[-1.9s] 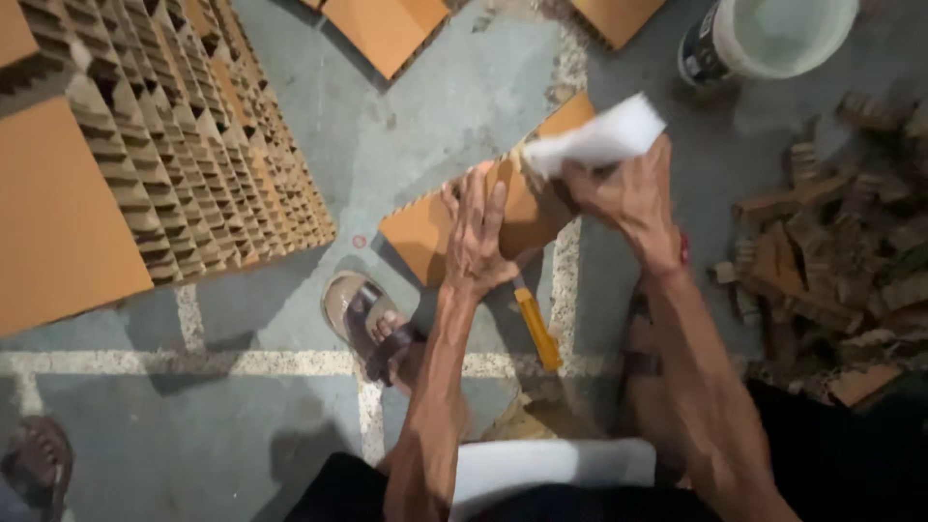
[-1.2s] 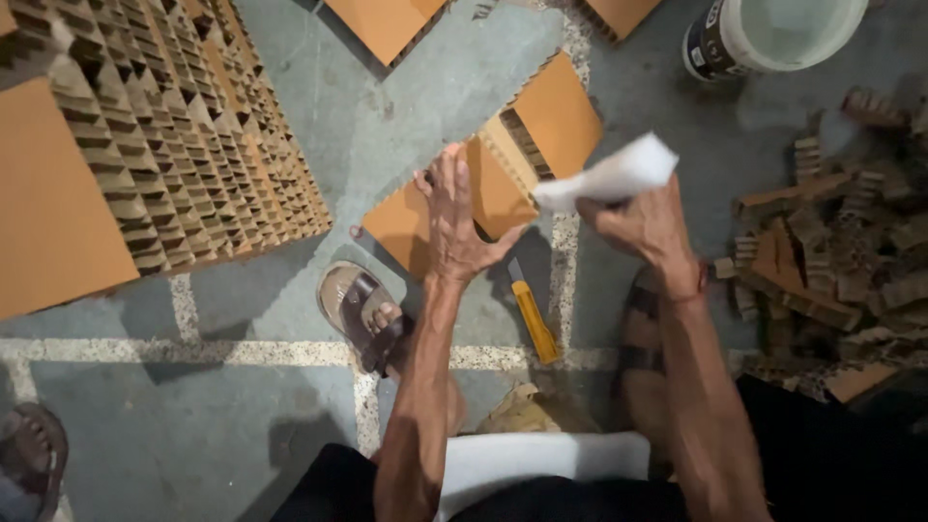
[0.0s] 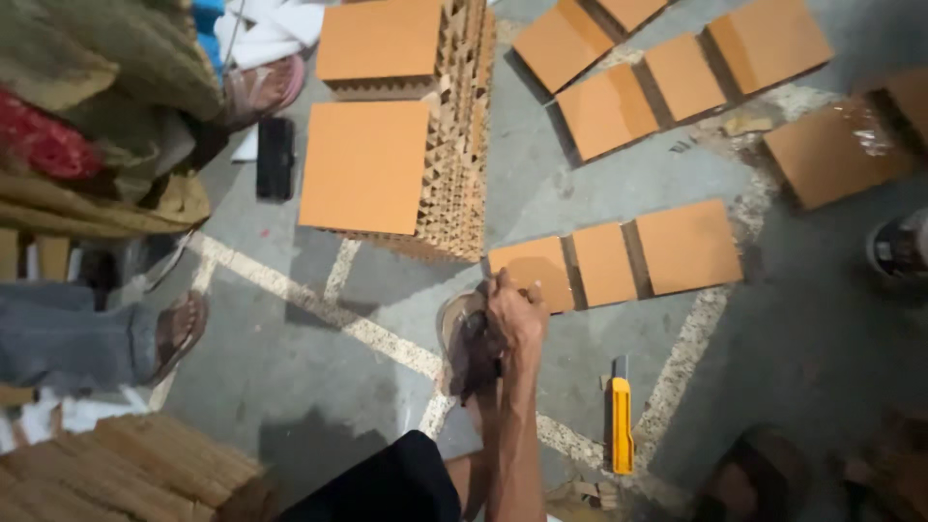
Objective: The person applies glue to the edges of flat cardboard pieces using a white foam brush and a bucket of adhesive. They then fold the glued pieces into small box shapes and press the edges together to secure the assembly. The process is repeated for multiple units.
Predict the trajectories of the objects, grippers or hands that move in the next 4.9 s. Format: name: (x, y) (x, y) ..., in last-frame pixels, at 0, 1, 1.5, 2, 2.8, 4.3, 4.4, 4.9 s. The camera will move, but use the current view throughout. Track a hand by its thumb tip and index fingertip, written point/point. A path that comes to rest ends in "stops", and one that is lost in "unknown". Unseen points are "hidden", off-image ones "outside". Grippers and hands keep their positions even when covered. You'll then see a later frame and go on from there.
white foam brush: hidden (646, 261) (644, 169) (672, 256) (531, 256) (557, 271) (568, 278) (901, 303)
three-panel honeycomb cardboard piece: (609, 262) (560, 248) (563, 246) (571, 244) (567, 227) (562, 236) (564, 236) (586, 229)
left hand: (523, 263)/(473, 234) (523, 301)/(461, 264) (531, 299)/(465, 265) (532, 297)/(474, 263) (515, 293)/(480, 258) (515, 290)/(473, 255) (520, 292)/(477, 259) (533, 286)/(490, 251)
right hand: (554, 252)/(558, 236) (625, 262)/(641, 251) (636, 191)/(666, 170) (648, 267)/(660, 260) (528, 267)/(550, 247) (553, 285)/(560, 276) (558, 295)/(565, 288) (910, 301)/(878, 298)

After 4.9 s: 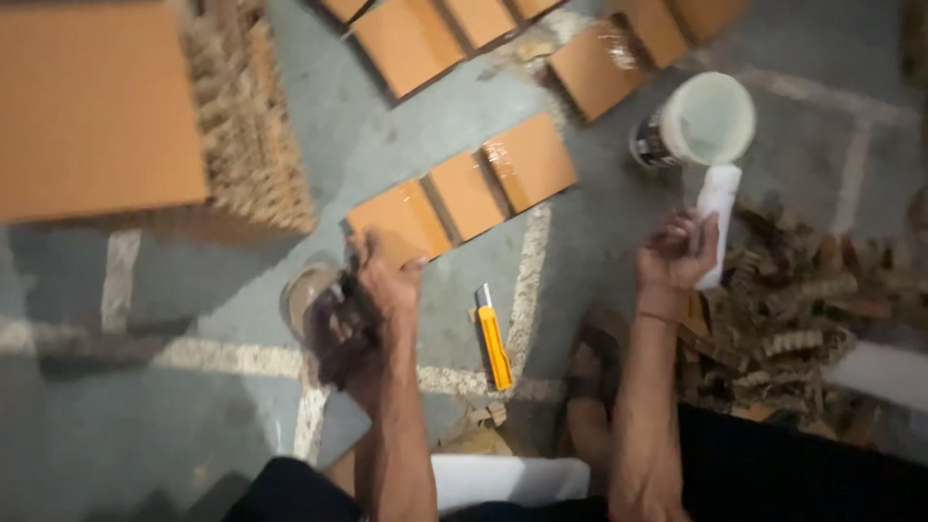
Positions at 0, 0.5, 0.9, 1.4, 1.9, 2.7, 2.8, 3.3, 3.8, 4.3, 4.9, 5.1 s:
white foam brush: (715, 220) (703, 195) (686, 220) stops
three-panel honeycomb cardboard piece: (464, 193) (452, 199) (458, 197) (454, 208) (456, 190) (462, 209) (466, 218) (465, 223) (469, 213) stops
left hand: (421, 260)/(367, 229) (408, 267)/(350, 234) (414, 257)/(352, 236) (419, 226)/(380, 208) (434, 214)/(408, 195) (492, 202)/(389, 175) (497, 207)/(395, 177) (492, 210)/(396, 177) (489, 205)/(394, 170) (485, 201)/(390, 166) (492, 200)/(393, 167) (493, 201)/(395, 168)
right hand: (717, 218)/(698, 219) (670, 202)/(654, 191) (547, 180)/(565, 171) (492, 217)/(515, 199) (476, 212)/(497, 195) (471, 250)/(494, 209) (519, 274)/(515, 228) (673, 383)/(659, 344) (751, 346)/(764, 316) (697, 386)/(713, 358) (611, 340)/(626, 307) (601, 338)/(606, 302)

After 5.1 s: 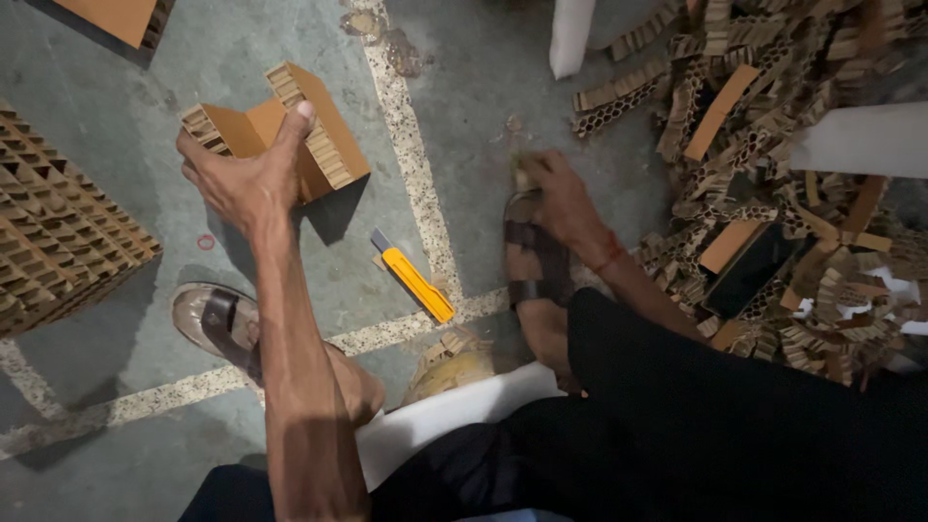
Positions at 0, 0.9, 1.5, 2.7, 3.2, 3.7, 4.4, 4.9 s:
three-panel honeycomb cardboard piece: (278, 138) (267, 138) (255, 134) (244, 107) stops
thin rubber band: hidden hidden (237, 90) (299, 179) (226, 230) (201, 201) (206, 132) (216, 132)
small bunch of rubber bands: (523, 170) (477, 158) stops
left hand: (304, 118)/(179, 135) (299, 106)/(184, 128) (273, 99)/(186, 125) (218, 167)/(175, 160) (262, 171)/(257, 178) (157, 206)/(165, 171) (162, 118)/(149, 65) (212, 155)/(197, 133)
right hand: (532, 202)/(519, 161) (565, 140)/(555, 118) (274, 53)/(279, 46) (349, 134)/(334, 128) (329, 148)/(317, 161) (325, 118)/(310, 94) (313, 115)/(287, 38) (309, 118)/(303, 45)

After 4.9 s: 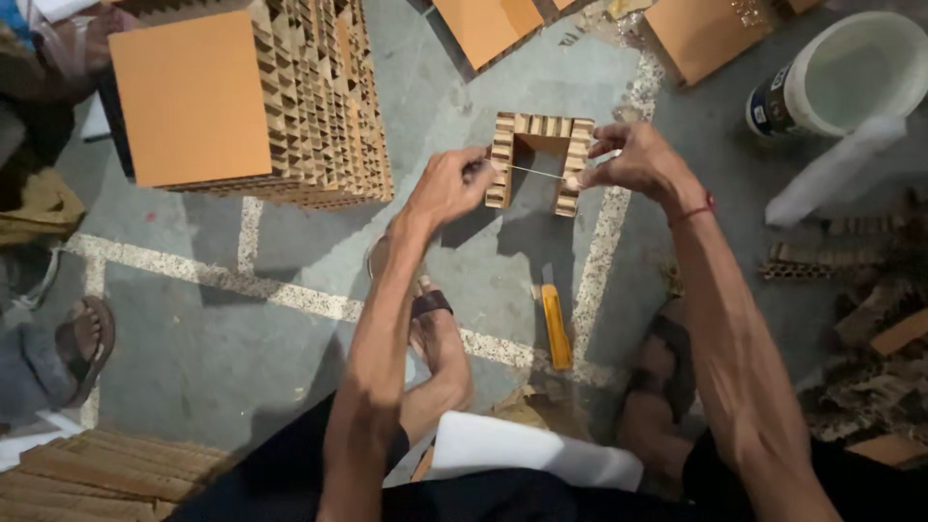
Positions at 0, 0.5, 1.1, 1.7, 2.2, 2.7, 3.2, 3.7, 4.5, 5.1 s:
three-panel honeycomb cardboard piece: (541, 157) (541, 157) (541, 157) (536, 161) (541, 164) (539, 160) (536, 223) (538, 210) (583, 225) hidden
thin rubber band: (535, 173) (529, 208) (534, 213) hidden hidden hidden (529, 208) (529, 208) hidden hidden
left hand: (494, 179)/(489, 158) (486, 210)/(477, 209) (524, 246)/(471, 220) (565, 160)/(461, 116) (573, 168)/(473, 118) (567, 170)/(461, 120) (505, 196)/(489, 189) (518, 216)/(500, 199) (482, 188)/(486, 192) (534, 214)/(521, 204)
right hand: (579, 189)/(598, 137) (573, 190)/(604, 137) (572, 181)/(593, 149) (585, 212)/(585, 194) (584, 178)/(585, 166) (582, 224)/(596, 176) (563, 200)/(582, 173) (562, 220)/(605, 162) (655, 174)/(659, 163) (717, 47)/outside

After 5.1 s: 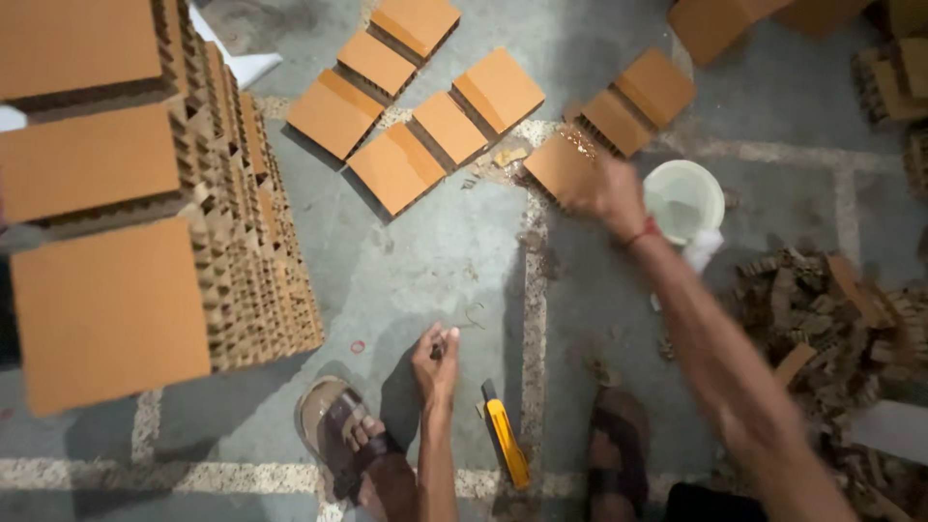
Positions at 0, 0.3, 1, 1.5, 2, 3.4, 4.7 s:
three-panel honeycomb cardboard piece: (616, 123) (611, 122) (550, 207) (482, 269) (475, 298) (475, 292) (482, 313)
left hand: (454, 335)/(439, 326) (461, 338)/(446, 328) (416, 330)/(421, 323) (414, 347)/(386, 355) (423, 335)/(400, 339) (467, 316)/(432, 296) (522, 312)/(439, 303)
right hand: (568, 192)/(589, 150) (549, 216)/(574, 168) (533, 279)/(468, 229) (533, 230)/(549, 206) (520, 292)/(527, 268) (494, 304)/(513, 284) (541, 374)/(539, 371)

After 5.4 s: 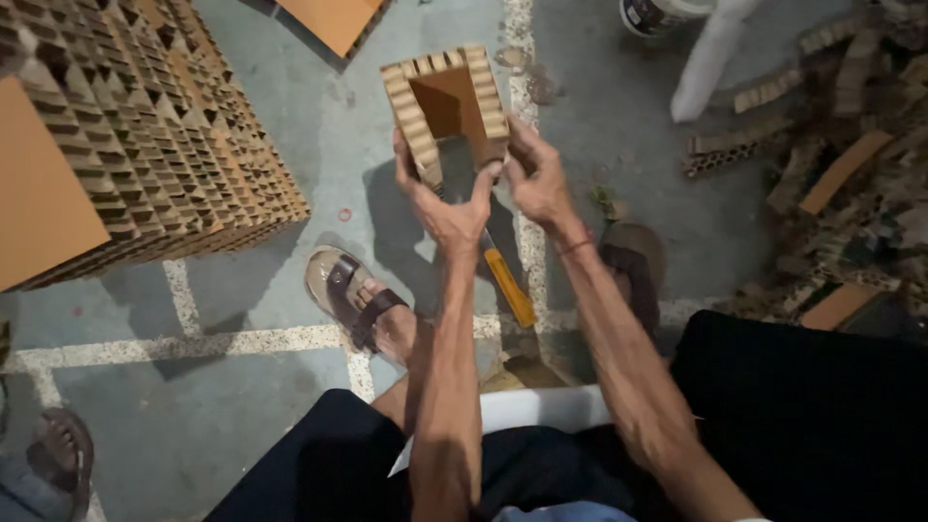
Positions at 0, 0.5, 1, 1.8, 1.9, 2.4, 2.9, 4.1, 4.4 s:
three-panel honeycomb cardboard piece: (445, 109) (440, 144) (439, 145) (429, 137) (429, 137) (429, 137) (429, 137) (417, 127) (428, 112)
thin rubber band: hidden hidden hidden (444, 191) (446, 188) (437, 177) (443, 161) (461, 145) hidden
left hand: (492, 169)/(407, 151) (480, 183)/(399, 195) (482, 181)/(396, 201) (463, 202)/(429, 179) (448, 191)/(434, 182) (354, 196)/(352, 149) (390, 169)/(378, 148) (445, 139)/(334, 115) (469, 123)/(353, 80)
right hand: (502, 160)/(502, 119) (503, 187)/(500, 146) (596, 164)/(606, 156) (456, 178)/(456, 175) (456, 179)/(451, 174) (498, 154)/(479, 88) (479, 153)/(474, 92) (454, 159)/(469, 123) (482, 168)/(480, 161)

